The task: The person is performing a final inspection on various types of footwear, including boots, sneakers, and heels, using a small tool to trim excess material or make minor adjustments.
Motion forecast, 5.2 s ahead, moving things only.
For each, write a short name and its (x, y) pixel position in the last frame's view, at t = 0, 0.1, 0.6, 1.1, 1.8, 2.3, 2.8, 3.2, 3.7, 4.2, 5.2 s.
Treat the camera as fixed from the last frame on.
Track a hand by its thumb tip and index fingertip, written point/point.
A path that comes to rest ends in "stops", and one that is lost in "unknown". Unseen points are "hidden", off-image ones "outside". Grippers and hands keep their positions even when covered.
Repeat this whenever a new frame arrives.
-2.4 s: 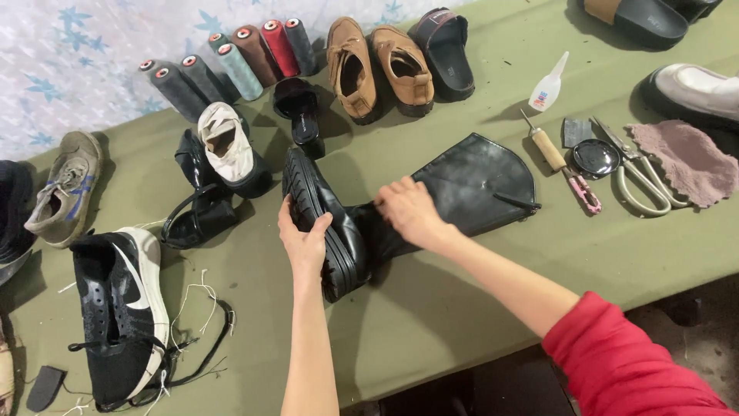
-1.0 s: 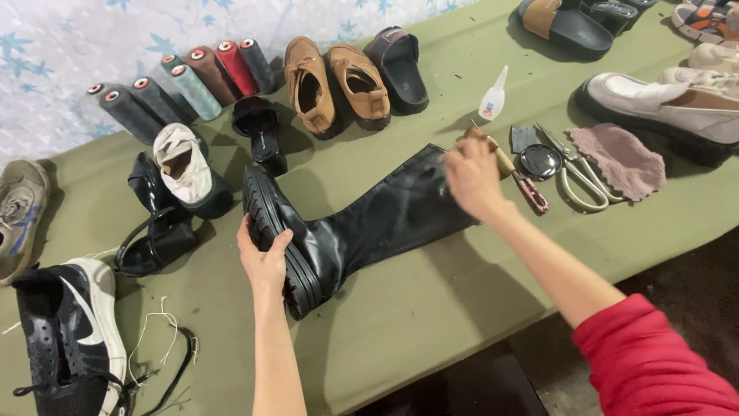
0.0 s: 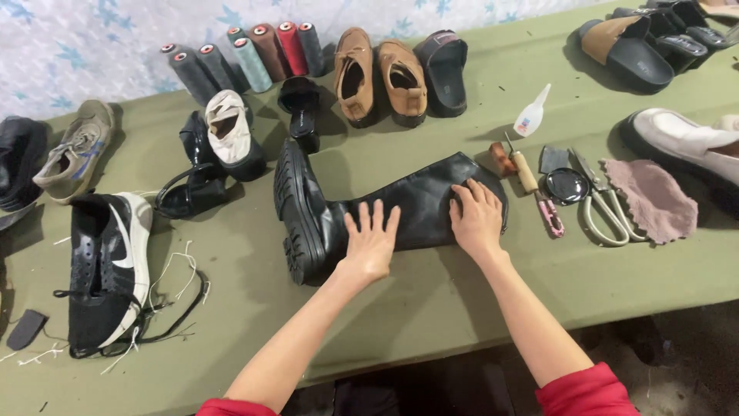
tall black leather boot: (375, 216) (378, 215) (371, 213) (299, 140) (381, 199) (372, 200) (370, 201) (386, 192) (373, 195) (383, 192) (397, 179)
left hand: (378, 274)/(394, 210) (371, 267)/(386, 212) (365, 233)/(369, 213) (250, 142)/(254, 125) (352, 189)/(363, 195) (300, 206)/(292, 197) (280, 206)/(274, 196) (369, 216)/(364, 203) (386, 229)/(385, 217) (381, 227)/(384, 217) (386, 213)/(373, 180)
right hand: (454, 203)/(456, 190) (456, 203)/(454, 191) (502, 176)/(492, 174) (493, 184)/(483, 178) (459, 184)/(438, 182) (457, 185)/(438, 186) (465, 182)/(447, 180) (466, 172)/(444, 167) (436, 177)/(452, 170) (440, 184)/(446, 169) (438, 183)/(436, 164)

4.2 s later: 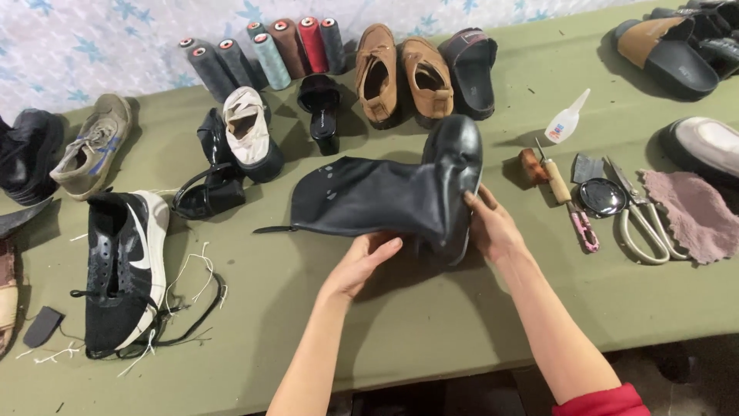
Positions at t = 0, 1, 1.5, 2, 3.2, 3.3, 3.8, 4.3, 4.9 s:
tall black leather boot: (404, 199) (420, 186) (402, 193) (390, 149) (515, 45) (507, 45) (495, 52) (488, 65) (488, 65)
left hand: (403, 237)/(405, 225) (408, 222)/(395, 187) (401, 180)/(399, 170) (348, 108)/(370, 111) (483, 54)/(491, 55) (482, 54)/(488, 47) (482, 67)/(455, 67) (409, 154)/(404, 123) (195, 197)/(178, 179)
right hand: (464, 191)/(469, 176) (462, 190)/(459, 170) (458, 190)/(449, 170) (457, 184)/(435, 175) (454, 186)/(430, 190) (458, 186)/(443, 192) (453, 193)/(433, 188) (460, 195)/(438, 184) (467, 192)/(448, 181)

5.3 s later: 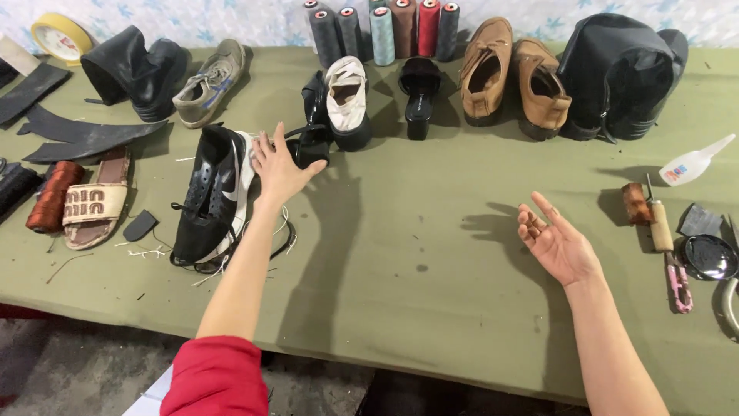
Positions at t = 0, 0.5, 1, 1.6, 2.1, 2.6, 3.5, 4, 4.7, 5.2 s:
black pointed high-heel shoe: (309, 127) (308, 120) (292, 158) (470, 188) (500, 209) (507, 210) (511, 211) (507, 201) (516, 218) (533, 226)
left hand: (325, 165)/(280, 125) (322, 153)/(282, 133) (290, 180)/(258, 172) (417, 209)/(396, 183) (461, 256)/(464, 204) (455, 236)/(480, 210) (472, 241)/(460, 190) (463, 233)/(443, 170) (477, 236)/(500, 240) (488, 255)/(521, 261)
right hand: (554, 211)/(536, 195) (556, 208)/(537, 192) (555, 207)/(537, 192) (595, 204)/(552, 189) (588, 208)/(573, 192) (585, 206)/(576, 183) (572, 218)/(571, 184) (562, 214)/(576, 192) (603, 199)/(569, 190) (611, 210)/(581, 185)

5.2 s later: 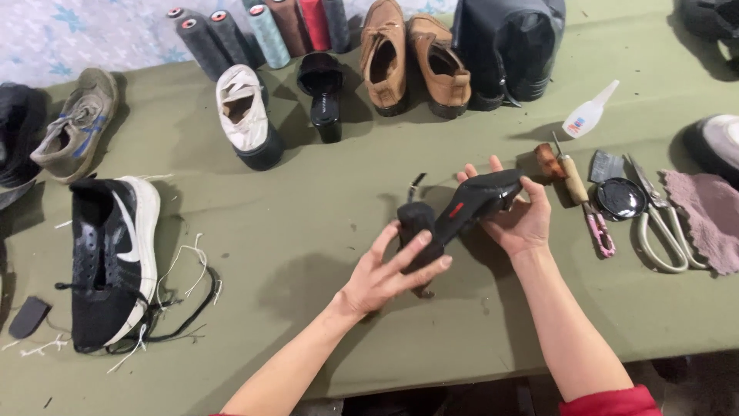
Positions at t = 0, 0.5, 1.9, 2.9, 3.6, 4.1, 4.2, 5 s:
black pointed high-heel shoe: (456, 214) (415, 179) (189, 145) (194, 152) stops
left hand: (417, 258)/(449, 257) (379, 222)/(362, 195) (203, 163)/(166, 170) (221, 174)/(181, 171) (223, 184)/(191, 181) (252, 235)/(227, 213) (245, 258)/(229, 234) (155, 255)/(61, 240)
right hand: (523, 180)/(494, 158) (511, 182)/(482, 156) (493, 182)/(472, 164) (487, 181)/(469, 166) (485, 181)/(470, 166) (484, 186)/(471, 169) stops

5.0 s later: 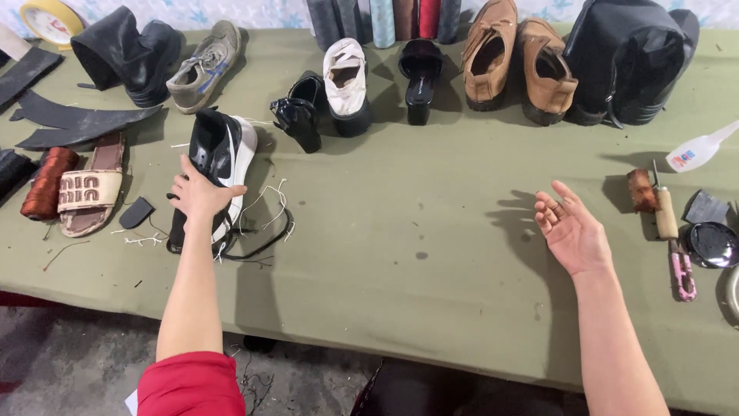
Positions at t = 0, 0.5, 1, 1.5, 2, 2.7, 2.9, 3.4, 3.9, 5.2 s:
black Nike sneaker: (215, 176) (206, 167) (202, 145) (198, 152) (205, 172) stops
white loafer with black sole: (346, 86) (346, 86) (346, 86) (346, 86) (346, 86) (346, 77) (344, 76) (453, 154) (464, 181) (465, 176)
left hand: (245, 190)/(180, 158) (232, 180)/(174, 153) (223, 165)/(166, 134) (226, 164)/(169, 138) (371, 149)/(353, 118) (368, 115)/(347, 88) (362, 113)/(343, 94) (494, 192)/(469, 183) (504, 207)/(501, 205) (510, 194)/(506, 194)
right hand: (564, 200)/(555, 185) (565, 201)/(556, 185) (564, 201)/(555, 185) (561, 199)/(552, 183) (559, 203)/(550, 183) (557, 200)/(548, 181) (557, 200)/(547, 181) (580, 187)/(550, 172) (536, 197)/(540, 169) (553, 185)/(547, 173)

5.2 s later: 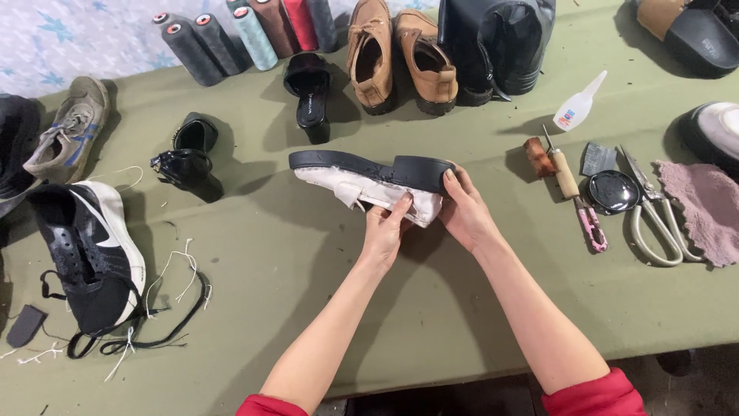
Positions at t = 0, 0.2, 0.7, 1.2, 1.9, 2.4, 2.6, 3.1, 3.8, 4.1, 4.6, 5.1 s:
white loafer with black sole: (369, 185) (371, 188) (373, 182) (372, 188) (375, 186) (369, 184) (369, 179) (373, 175) (374, 176) (374, 177) (377, 175) (378, 171)
left hand: (415, 193)/(412, 192) (413, 195)/(412, 197) (383, 187)/(379, 187) (386, 183)/(381, 182) (385, 190)/(376, 201) (388, 189)/(386, 191) (394, 192)/(391, 188) (370, 170)/(370, 157) (377, 168)/(375, 167) (379, 159)/(379, 168) (373, 167)/(371, 157) (340, 135)/(341, 137)
right hand: (450, 173)/(443, 163) (428, 183)/(440, 161) (437, 179)/(442, 165) (434, 187)/(441, 163) (429, 199)/(443, 157) (438, 186)/(450, 152) (440, 178)/(452, 147) (438, 178)/(452, 148) stops

